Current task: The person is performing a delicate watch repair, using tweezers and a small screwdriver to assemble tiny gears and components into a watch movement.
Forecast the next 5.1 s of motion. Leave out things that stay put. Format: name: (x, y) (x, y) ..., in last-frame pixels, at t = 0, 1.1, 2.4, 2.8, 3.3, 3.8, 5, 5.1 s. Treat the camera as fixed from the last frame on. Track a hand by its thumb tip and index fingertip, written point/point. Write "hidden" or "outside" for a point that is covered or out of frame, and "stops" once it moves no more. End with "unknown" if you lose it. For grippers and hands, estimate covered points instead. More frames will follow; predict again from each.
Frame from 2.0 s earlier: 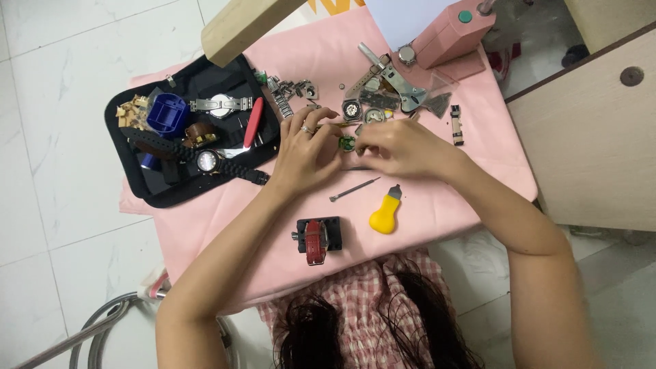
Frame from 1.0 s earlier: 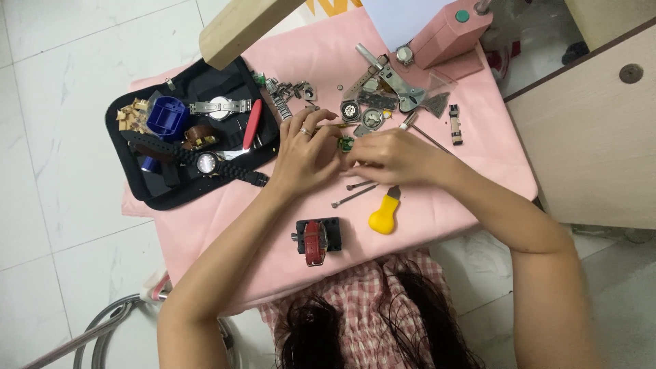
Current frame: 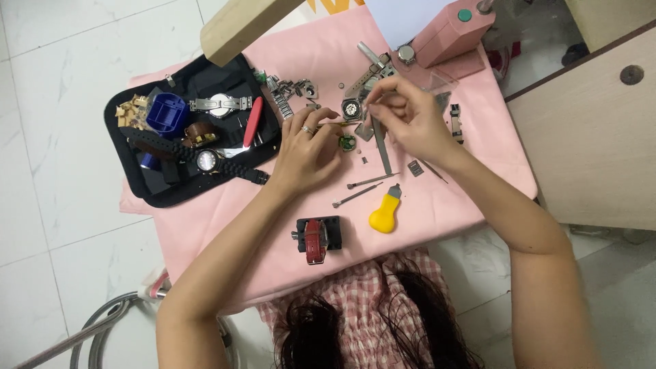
metal tweezers: (381, 146) (368, 114) (373, 103) (370, 111) stops
right hand: (372, 109)/(369, 95) (366, 112)/(362, 94) (367, 104)/(361, 92) (360, 115)/(364, 117) (367, 111)/(375, 120) stops

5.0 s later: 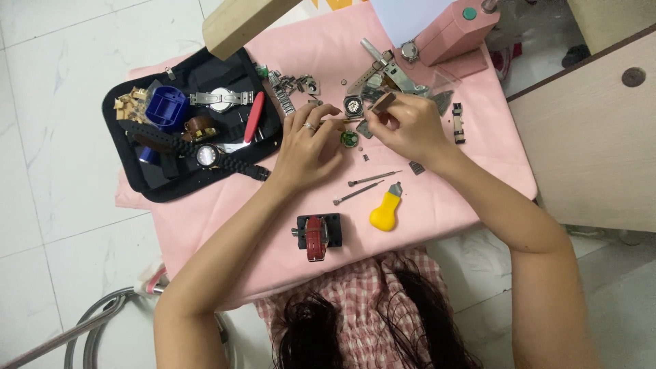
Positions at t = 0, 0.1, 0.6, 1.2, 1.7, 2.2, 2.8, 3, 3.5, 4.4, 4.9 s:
metal tweezers: (376, 108) (376, 108) (384, 110) (378, 117) (378, 117) (385, 115) (381, 138) (380, 132) (363, 154) (382, 143) (384, 144)
left hand: (339, 147)/(341, 129) (339, 147)/(341, 128) (350, 144)/(347, 120) (343, 132)/(340, 129) (348, 135)/(343, 123) (345, 141)/(337, 114) (347, 145)/(343, 142) (347, 143)/(343, 142) (355, 146)/(351, 147) (357, 150)/(355, 129) (355, 149)/(356, 129)
right hand: (370, 109)/(379, 120) (369, 109)/(377, 120) (368, 113)/(371, 122) (359, 120)/(364, 128) (359, 118)/(364, 129) (366, 115)/(369, 126) (358, 141)/(359, 144) (361, 134)/(365, 114) (373, 148)/(361, 142) (385, 142)/(383, 139) (385, 142)/(384, 141)

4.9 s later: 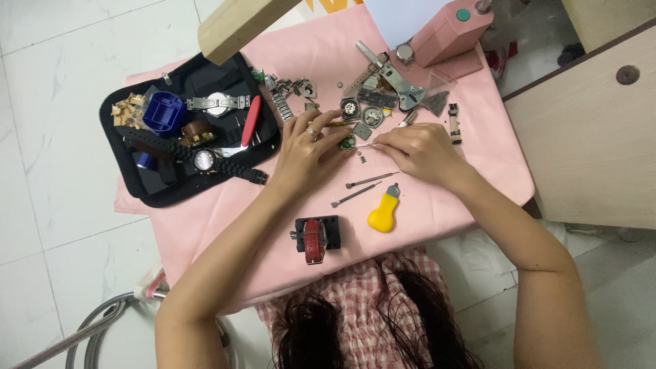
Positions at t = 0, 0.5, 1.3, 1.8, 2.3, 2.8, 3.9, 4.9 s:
metal tweezers: (379, 146) (380, 145) (378, 145) (387, 135) (352, 123) (352, 151) (359, 150) (360, 158)
left hand: (351, 151)/(351, 131) (350, 151)/(350, 132) (351, 151)/(350, 132) (352, 152)/(349, 128) (305, 144)/(277, 100) (310, 158)/(279, 110) (320, 172)/(289, 116) (305, 192)/(330, 137)
right hand: (381, 144)/(380, 142) (379, 145)/(380, 143) (380, 145)/(379, 141) (381, 137)/(378, 130) (341, 124)/(336, 101) (342, 146)/(326, 128) (343, 142)/(328, 124) (343, 151)/(332, 132)

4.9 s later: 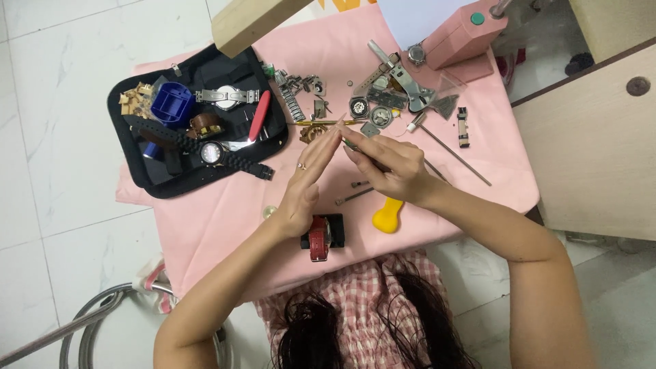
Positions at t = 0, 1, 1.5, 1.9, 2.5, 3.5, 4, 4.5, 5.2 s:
left hand: (312, 188)/(339, 134) (329, 203)/(343, 137) (328, 201)/(340, 138) (326, 199)/(347, 138) (330, 204)/(340, 138) (349, 210)/(347, 132) (354, 209)/(348, 136) (352, 208)/(348, 132) (337, 195)/(345, 130)

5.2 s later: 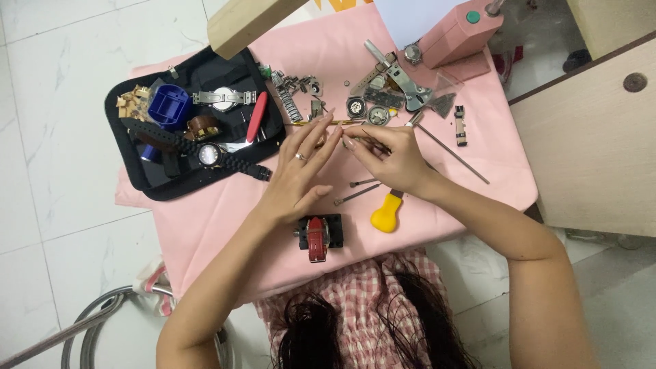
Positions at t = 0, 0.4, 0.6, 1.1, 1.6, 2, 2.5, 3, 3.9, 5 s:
metal tweezers: (373, 145) (381, 146) (374, 153) (359, 159) (359, 160) (358, 169) (349, 184) (344, 182) (342, 186) (345, 187)
left hand: (335, 194)/(342, 129) (335, 174)/(325, 119) (315, 157)/(297, 107) (319, 159)/(303, 106) (313, 157)/(309, 112) (318, 165)/(321, 122) (322, 173)/(329, 127) (321, 177)/(324, 122) (322, 173)/(330, 125) (321, 170)/(335, 130)
right hand: (352, 141)/(344, 137) (355, 132)/(351, 129) (352, 138)/(342, 126) (346, 152)/(334, 142) (346, 152)/(336, 144) (341, 159)/(332, 149) (344, 169)/(333, 160) (337, 172)/(332, 155) (337, 169)/(332, 157) (345, 170)/(337, 162)

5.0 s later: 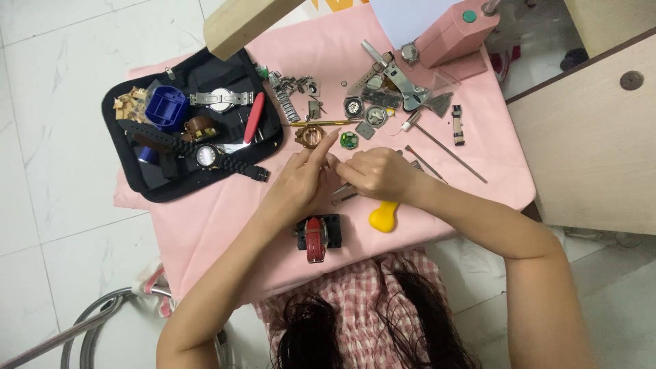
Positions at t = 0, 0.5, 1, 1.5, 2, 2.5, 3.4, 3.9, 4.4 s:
metal tweezers: (343, 188) (352, 175) (348, 185) (368, 162) (349, 164) stops
left hand: (320, 170)/(333, 130) (319, 171)/(321, 120) (321, 173)/(330, 130) (317, 167)/(322, 119) (315, 162)/(314, 115) stops
right hand: (343, 170)/(335, 162) (343, 159)/(336, 148) (340, 170)/(334, 158) (344, 163)/(331, 143) (348, 157)/(328, 142) (347, 157)/(329, 145) stops

